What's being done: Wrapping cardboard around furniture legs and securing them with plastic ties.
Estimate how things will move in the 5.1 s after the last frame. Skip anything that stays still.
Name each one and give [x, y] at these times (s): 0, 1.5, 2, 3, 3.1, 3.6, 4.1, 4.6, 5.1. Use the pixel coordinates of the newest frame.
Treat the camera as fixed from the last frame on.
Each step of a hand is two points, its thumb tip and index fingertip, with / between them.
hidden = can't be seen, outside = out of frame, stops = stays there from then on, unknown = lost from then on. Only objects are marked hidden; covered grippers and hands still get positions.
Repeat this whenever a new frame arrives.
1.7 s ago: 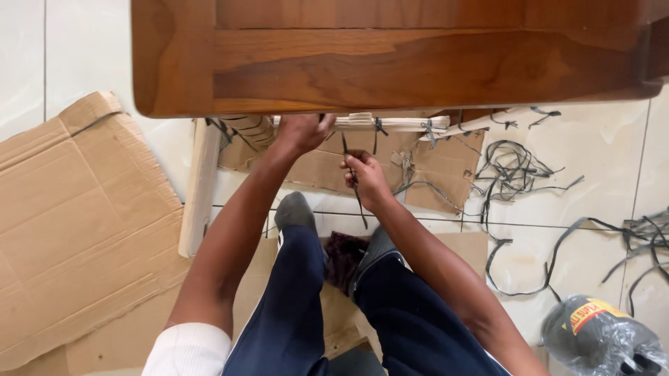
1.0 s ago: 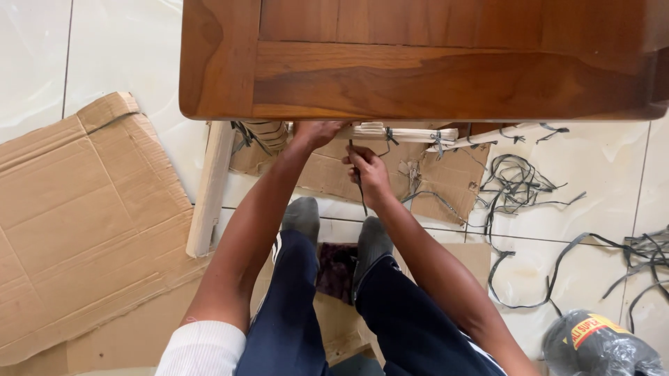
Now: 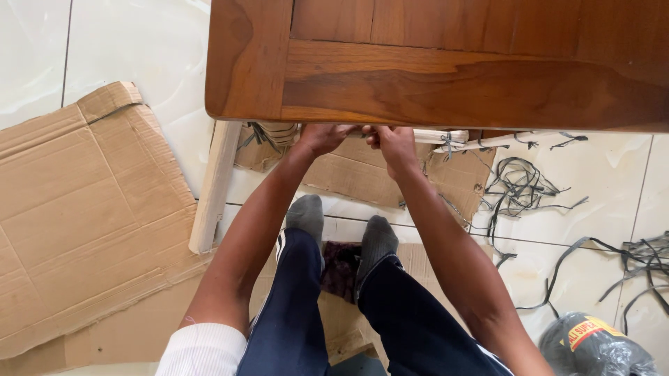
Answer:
left hand: [360, 125]/[357, 115] [363, 133]/[359, 121] [363, 131]/[355, 119] [351, 123]/[346, 121] [343, 123]/[340, 122] [347, 117]/[344, 114] [358, 131]/[357, 126] [353, 138]/[353, 130] [357, 138]/[353, 126]
right hand: [375, 118]/[369, 122] [375, 130]/[378, 133] [368, 139]/[367, 139] [372, 145]/[373, 146] [372, 150]/[375, 151] [368, 157]/[368, 154] [368, 139]/[363, 131] [363, 138]/[361, 137] [367, 134]/[372, 134]

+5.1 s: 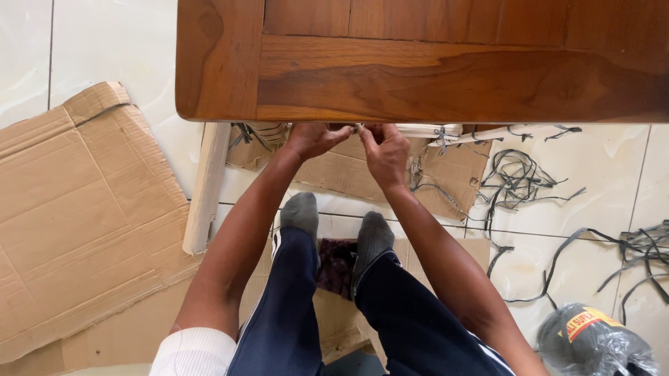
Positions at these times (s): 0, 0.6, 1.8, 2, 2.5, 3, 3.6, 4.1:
left hand: [352, 131]/[348, 119] [350, 129]/[348, 119] [349, 127]/[344, 118] [347, 126]/[340, 123] [348, 128]/[341, 121] [359, 129]/[349, 106] [404, 183]/[411, 169] [397, 199]/[397, 195]
right hand: [362, 127]/[367, 126] [358, 130]/[360, 125] [359, 138]/[358, 135] [360, 144]/[360, 145] [358, 155]/[360, 159] [376, 168]/[377, 168] [445, 184]/[442, 186] [455, 188]/[454, 190]

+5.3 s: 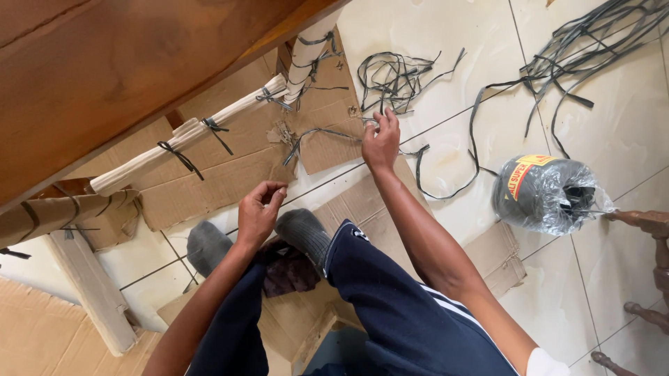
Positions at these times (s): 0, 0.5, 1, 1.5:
dark plastic tie strip: [400, 151] [331, 124] [251, 181] [207, 192]
left hand: [283, 190]/[283, 187] [285, 190]/[285, 187] [271, 186]/[275, 182] [157, 168]/[161, 167]
right hand: [370, 123]/[374, 115] [353, 138]/[353, 126] [280, 192]/[280, 185] [259, 203]/[257, 201]

